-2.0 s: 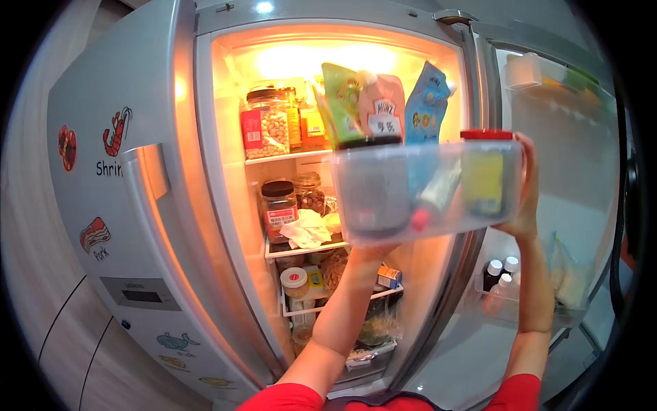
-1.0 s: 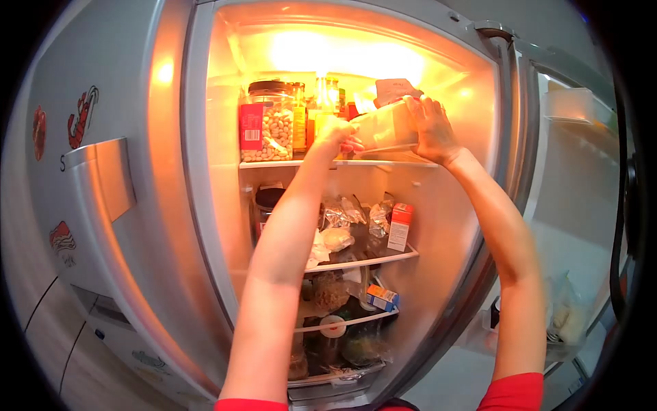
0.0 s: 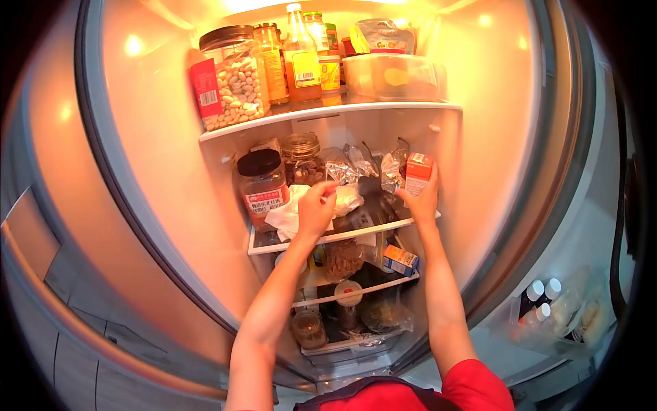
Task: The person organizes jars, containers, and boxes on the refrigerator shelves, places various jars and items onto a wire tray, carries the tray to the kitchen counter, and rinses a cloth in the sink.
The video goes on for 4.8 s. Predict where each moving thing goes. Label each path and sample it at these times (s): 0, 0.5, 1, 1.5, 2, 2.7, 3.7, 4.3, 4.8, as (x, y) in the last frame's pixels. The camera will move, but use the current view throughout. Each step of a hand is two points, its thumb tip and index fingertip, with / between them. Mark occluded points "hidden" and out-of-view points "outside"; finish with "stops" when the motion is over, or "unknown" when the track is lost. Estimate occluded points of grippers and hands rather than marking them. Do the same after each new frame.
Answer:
clear plastic bin with sauce pouches: (392, 78) (392, 78) (392, 78) (392, 78) (392, 78) (431, 76) (408, 76) (400, 68) (400, 68)
orange carton box: (417, 176) (453, 148) (436, 129) (396, 174) (389, 201) (518, 84) (523, 78) (425, 17) (418, 52)
left hand: (335, 194)/(335, 185) (343, 208)/(342, 196) (346, 204)/(342, 191) (402, 213)/(375, 168) (392, 236)/(371, 202) (426, 77)/(424, 52) (415, 72)/(426, 66) (366, 18)/(358, 14) (383, 23)/(366, 6)
right hand: (408, 181)/(431, 164) (460, 163)/(456, 134) (458, 134)/(435, 115) (406, 190)/(411, 153) (383, 207)/(396, 158) (507, 83)/(543, 67) (507, 83)/(549, 77) (407, 29)/(437, 2) (418, 51)/(417, 37)

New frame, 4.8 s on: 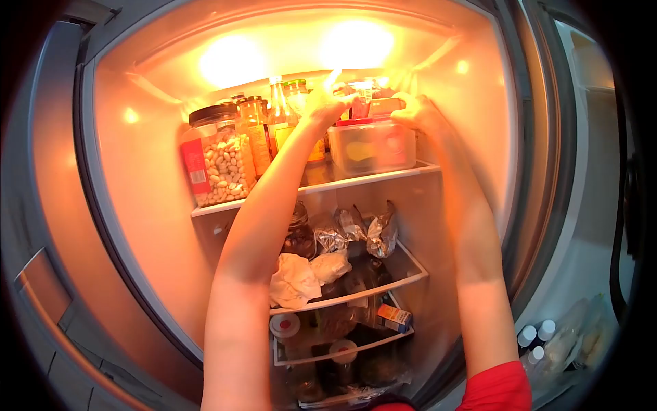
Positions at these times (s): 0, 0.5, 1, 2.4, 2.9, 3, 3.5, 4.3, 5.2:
clear plastic bin with sauce pouches: (372, 147) (364, 152) (355, 153) (356, 143) (361, 146) (376, 142) stops
orange carton box: (391, 121) (402, 134) stops
red-lidded jar with yellow label: (356, 145) (352, 151) (286, 105) (251, 159) (273, 160) (282, 158) (320, 148) stops
left hand: (358, 93)/(342, 74) (334, 125)/(329, 109) (292, 130)/(281, 108) (289, 154)/(266, 129) (293, 159)/(274, 126) (297, 160)/(275, 123) (309, 171)/(298, 149) (305, 294)/(293, 277) (308, 295)/(300, 283)
right hand: (395, 117)/(395, 100) (334, 126)/(354, 119) (311, 101)/(313, 76) (344, 125)/(345, 123) (324, 119)/(325, 115) (315, 115)/(315, 111) (321, 140)/(313, 128) (316, 271)/(316, 256) (301, 265)/(297, 253)

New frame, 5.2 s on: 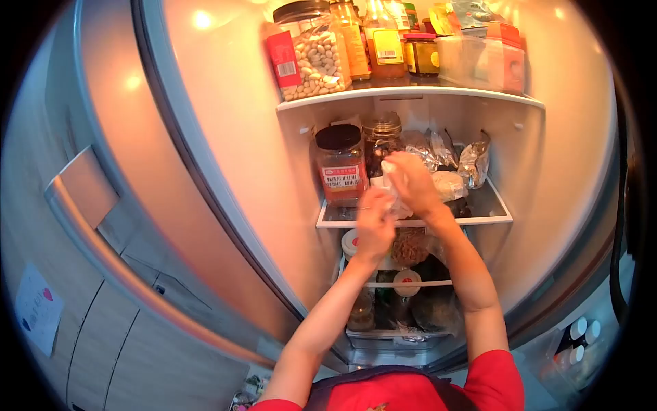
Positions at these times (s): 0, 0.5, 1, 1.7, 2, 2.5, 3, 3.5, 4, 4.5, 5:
red-lidded jar with yellow label: (421, 55) (421, 55) (421, 55) (421, 55) (421, 55) (421, 55) (421, 55) (421, 55) (421, 55) (421, 55) (415, 36)
black-lidded plastic jar of reddish-brown food: (341, 163) (339, 160) (342, 162) (348, 164) (344, 172) (375, 184) (348, 174) (341, 166) (340, 163) stops
left hand: (394, 211)/(388, 196) (374, 181)/(325, 159) (365, 186)/(322, 158) (370, 191)/(312, 161) (356, 196)/(322, 161) (367, 221)/(358, 161) (364, 192)/(318, 161) (343, 186)/(315, 168) (340, 189)/(329, 166) (342, 190)/(334, 167) (340, 190)/(334, 170)
right hand: (392, 176)/(390, 162) (394, 190)/(391, 183) (374, 63)/(381, 41) (408, 50)/(399, 40) (454, 103)/(444, 93) (403, 231)/(413, 168) (398, 146)/(416, 116) (376, 135)/(398, 113) (378, 140)/(399, 114) (398, 24)/(403, 10) (397, 32)/(400, 18)

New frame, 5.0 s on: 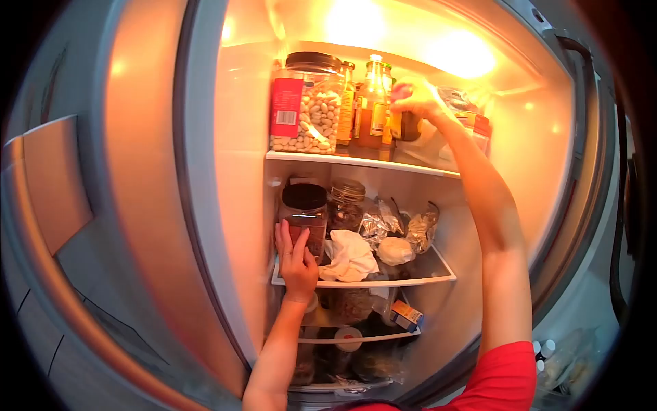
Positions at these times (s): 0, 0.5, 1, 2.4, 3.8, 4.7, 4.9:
red-lidded jar with yellow label: (404, 115) (507, 107) (451, 98) (448, 142) stops
left hand: (305, 249)/(305, 229) (454, 120)/(446, 105) (425, 66)/(421, 75) (434, 80)/(425, 83) (368, 94)/(364, 77) (373, 112)/(375, 100) (377, 116)/(383, 105)
right hand: (391, 109)/(394, 96) (514, 91)/(521, 76) (441, 105)/(448, 90) (467, 133)/(452, 120) outside (456, 98)/(457, 95) (459, 108)/(459, 97)

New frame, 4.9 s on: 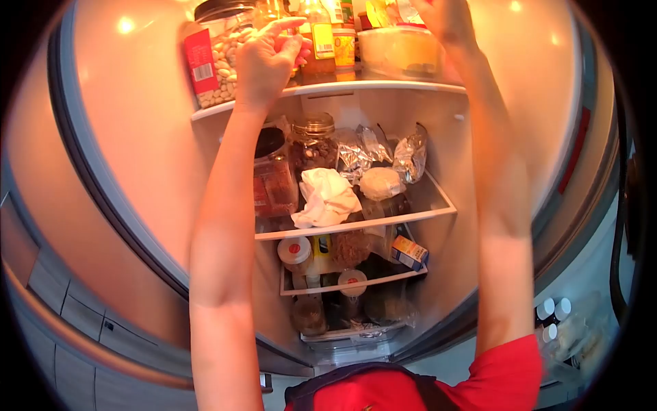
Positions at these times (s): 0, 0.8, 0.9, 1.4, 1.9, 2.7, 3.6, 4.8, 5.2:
crinkled silver foil bag: (410, 156) (417, 154) (419, 149) (395, 160) (445, 147) outside (390, 7) stops
flat silver foil pouch: (352, 157) (352, 157) (352, 157) (352, 157) (352, 157) (352, 157) (352, 157) (355, 157) (331, 166)
left hand: (297, 35)/(304, 21) (383, 187)/(376, 164) (389, 186)/(375, 158) (380, 185)/(372, 155) (374, 193)/(378, 152) (368, 190)/(368, 176) (368, 193)/(367, 172) (353, 168)/(351, 156) (325, 175)/(326, 166)
right hand: (416, 6)/outside (431, 161)/(429, 155) (434, 159)/(433, 152) (412, 177)/(407, 168) (444, 186)/(474, 147) outside (392, 60)/(389, 46) (371, 154)/(367, 152) (367, 132)/(368, 132)

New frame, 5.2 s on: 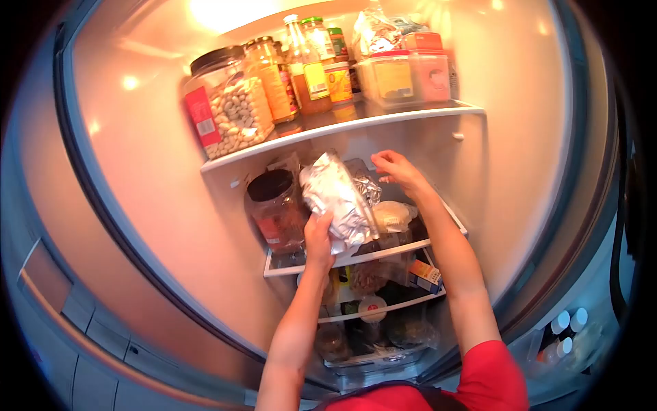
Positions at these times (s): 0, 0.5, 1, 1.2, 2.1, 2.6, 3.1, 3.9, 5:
flat silver foil pouch: (338, 201) (337, 206) (339, 206) (341, 207) (342, 208) (332, 194) (250, 186) (251, 161) (316, 100)
large silver foil bags: (364, 183) (367, 183) (363, 191) (362, 191) (406, 179) (403, 222) (210, 225) (314, 106) (343, 96)
left hand: (331, 212)/(333, 202) (331, 217)/(328, 208) (333, 217)/(330, 207) (335, 218)/(331, 207) (339, 217)/(335, 211) (329, 227)/(336, 213) (290, 233)/(250, 195) (253, 184)/(236, 164) (327, 43)/(322, 68)
right hand: (370, 164)/(372, 163) (363, 178)/(360, 164) (339, 176)/(360, 164) (339, 176)/(358, 161) (461, 172)/(440, 159) (493, 218)/(459, 200) (347, 151)/(364, 78) (325, 86)/(341, 84) (354, 64)/(355, 53)

